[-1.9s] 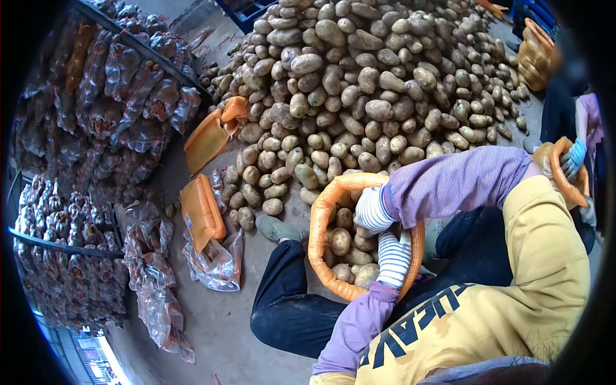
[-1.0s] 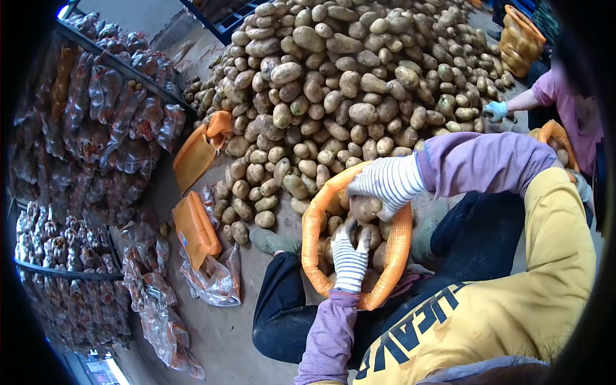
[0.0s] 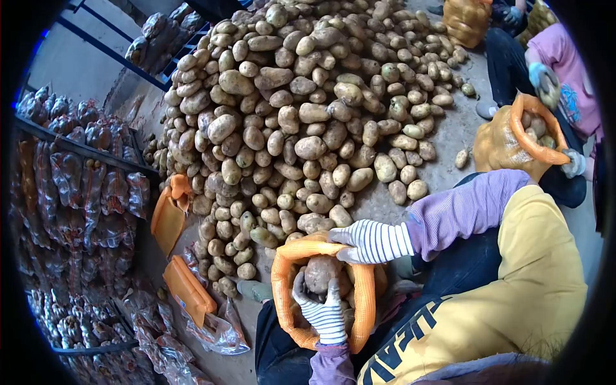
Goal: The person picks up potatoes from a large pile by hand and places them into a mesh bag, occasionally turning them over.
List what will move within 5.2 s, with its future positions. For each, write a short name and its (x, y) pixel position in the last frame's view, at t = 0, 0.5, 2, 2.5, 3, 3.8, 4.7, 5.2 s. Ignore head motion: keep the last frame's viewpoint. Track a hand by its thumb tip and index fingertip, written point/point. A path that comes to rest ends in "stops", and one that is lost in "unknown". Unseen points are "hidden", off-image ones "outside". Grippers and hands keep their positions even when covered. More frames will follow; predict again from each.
orange mesh bag: (325, 289) (320, 282) (308, 304) (307, 288) (308, 298) (306, 314) (307, 293) (288, 277)
round brown potato: (320, 273) (330, 265) stops
yellowish potato: hidden (358, 181) (284, 276) stops
large pale potato: hidden hidden hidden (289, 136) (271, 189) (287, 301) (303, 251) (282, 243)
left hand: (337, 281)/(302, 274) (351, 283)/(323, 263) (263, 303)/(257, 301) (261, 300)/(246, 291) (262, 295)/(244, 286) (275, 302)/(282, 284) (326, 261)/(289, 259) (286, 275)/(289, 254)
right hand: (340, 258)/(332, 243) (364, 191)/(355, 169) (282, 312)/(291, 306) (288, 155)/(275, 134) (266, 189)/(262, 172) (308, 292)/(292, 276) (302, 245)/(294, 229) (315, 134)/(298, 123)

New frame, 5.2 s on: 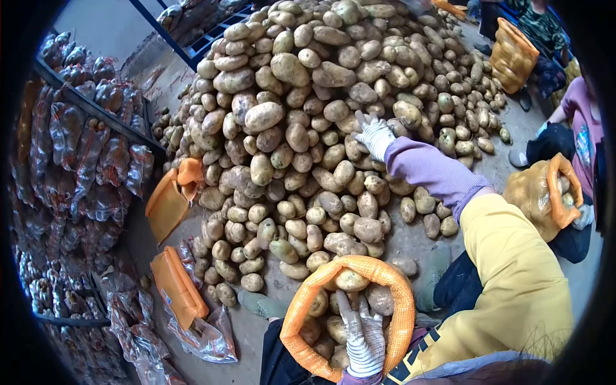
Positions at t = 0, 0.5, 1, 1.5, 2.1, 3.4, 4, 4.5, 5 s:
orange mesh bag: (348, 318) (340, 318) (354, 319) (348, 310) (350, 343) (344, 316) (340, 326) (340, 324) (353, 320)
oblong tan potato: (352, 125) (350, 225) (353, 337) (350, 303) (345, 311) stops
large mottled potato: hidden hidden hidden (383, 155) (359, 283) (313, 294) stops
pair of oval potatoes: hidden hidden hidden hidden hidden (345, 172) (325, 198) (342, 356) (351, 348)
left hand: (352, 317)/(343, 287) (324, 317)/(340, 287) (348, 341)/(339, 324) (375, 325)/(353, 308) (345, 333)/(320, 303) (323, 320)/(286, 303) (291, 323)/(254, 308) (278, 328)/(267, 316) (326, 305)/(277, 280)
right hand: (369, 150)/(352, 133) (364, 242)/(333, 204) (368, 322)/(341, 321) (377, 183)/(373, 156) (382, 284)/(350, 258) (338, 192)/(346, 156) (325, 205)/(309, 178) (369, 367)/(331, 365) (358, 353)/(347, 333)

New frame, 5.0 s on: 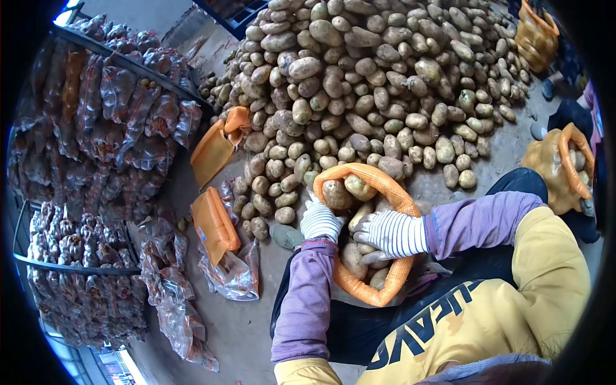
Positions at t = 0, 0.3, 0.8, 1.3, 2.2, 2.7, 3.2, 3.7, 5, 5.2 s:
orange mesh bag: (368, 234) (366, 235) (357, 234) (359, 242) (374, 241) (378, 237) (394, 232) (384, 230) (370, 239) (363, 236)
long brown potato: hidden hidden hidden hidden hidden hidden hidden hidden (347, 208) (304, 226)
left hand: (345, 218)/(306, 190) (334, 221)/(314, 207) (317, 216)/(307, 208) (299, 233)/(299, 225) (322, 233)/(322, 227) (394, 253)/(397, 219) (404, 199)/(364, 194) (405, 218)/(398, 205) (313, 223)/(303, 215) (295, 220)/(297, 212)
right hand: (367, 257)/(360, 236) (364, 231)/(359, 229) (339, 221)/(334, 214) (371, 251)/(365, 238) (392, 237)/(384, 228) (420, 204)/(412, 179) (421, 205)/(412, 187) (426, 198)/(417, 189) (389, 219)/(342, 191) (322, 239)/(304, 217)

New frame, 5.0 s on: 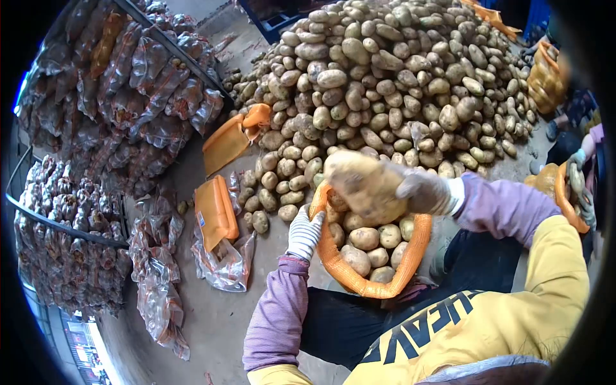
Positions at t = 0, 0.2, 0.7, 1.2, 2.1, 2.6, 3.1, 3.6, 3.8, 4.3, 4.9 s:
orange mesh bag: (371, 236) (365, 233) (357, 232) (358, 230) (354, 221) (354, 231) (358, 232) (363, 226) (367, 219) (359, 228) (360, 226)
long brown potato: (364, 186) (317, 208) (318, 204) (310, 208) (315, 206) stops
large yellow-brown potato: hidden hidden hidden hidden (442, 116) (334, 225) (315, 234) stops
smooth oval potato: hidden hidden hidden hidden hidden hidden hidden hidden (441, 141) (423, 142) (350, 216)
left hand: (322, 213)/(312, 205) (305, 209)/(307, 202) (302, 206)/(300, 201) (301, 202)/(297, 198) (305, 200)/(299, 199) (315, 229)/(298, 216) (322, 240)/(296, 220) (311, 227)/(292, 228) (314, 219)/(295, 222) (301, 229)/(289, 230) (305, 228)/(295, 223)
right hand: (399, 194)/(360, 173) (332, 220)/(317, 201) (335, 219)/(325, 192) (325, 219)/(320, 192) (435, 115)/(443, 102) (341, 251)/(329, 205) (319, 226)/(307, 214) (441, 147)/(435, 132) (441, 152)/(437, 137) (424, 148)/(422, 134) (372, 219)/(358, 208)

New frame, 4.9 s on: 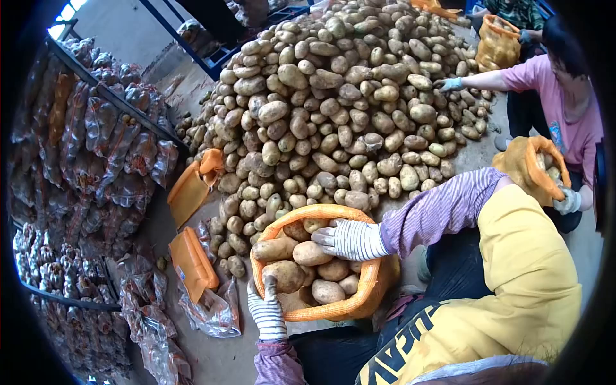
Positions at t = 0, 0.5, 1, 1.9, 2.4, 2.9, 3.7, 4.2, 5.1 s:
orange mesh bag: (323, 263) (324, 260) (320, 257) (318, 273) (327, 267) (317, 263) (321, 284) (337, 262) (329, 283)
brown oval potato: hidden hidden (355, 213) (299, 308) (299, 302) stops
small tan potato: hidden hidden hidden hidden hidden (356, 184) (321, 291) (324, 292) (330, 297)
left hand: (269, 277)/(260, 272) (271, 277)/(261, 275) (270, 274)/(257, 276) (292, 309)/(268, 297) (287, 300)/(259, 295) (284, 298)/(263, 299) (310, 330)/(301, 317) (318, 325)/(291, 314) (337, 346)/(338, 320)
right hand: (335, 252)/(317, 245) (365, 200)/(351, 174) (360, 222)/(355, 201) (315, 306)/(285, 298) (339, 170)/(324, 166) (365, 189)/(348, 170) (313, 330)/(307, 326) (339, 335)/(333, 330) (388, 333)/(388, 326)

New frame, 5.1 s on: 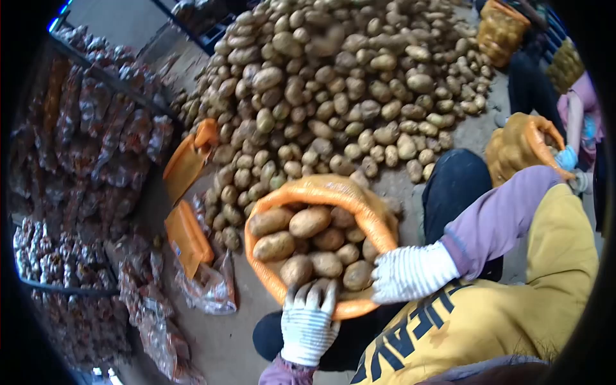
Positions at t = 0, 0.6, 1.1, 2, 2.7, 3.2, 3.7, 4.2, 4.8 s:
orange mesh bag: (322, 245) (329, 221) (324, 223) (321, 249) (342, 227) (337, 197) (324, 228) (317, 254) (337, 237)
dusty brown potato: hidden (409, 140) (405, 137) (339, 271) (367, 270) (367, 270) (367, 270) hidden hidden
large pale oval potato: (421, 83) (421, 83) (421, 83) (421, 83) (421, 83) (418, 81) (363, 114) (338, 263) (358, 262)
left hand: (332, 316)/(333, 286) (336, 297)/(337, 278) (362, 304)/(336, 268) (351, 282)/(325, 254) (366, 311)/(359, 284) (361, 278)/(352, 236) (369, 295)/(310, 243) (343, 283)/(317, 251) (374, 281)/(349, 241)
right hand: (387, 302)/(387, 294) (407, 146)/(401, 134) (406, 132)/(399, 132) (414, 272)/(414, 265) (416, 266)/(416, 257) (419, 95)/(418, 73) (382, 108)/(349, 102) (358, 239)/(349, 217) (374, 251)/(363, 238)

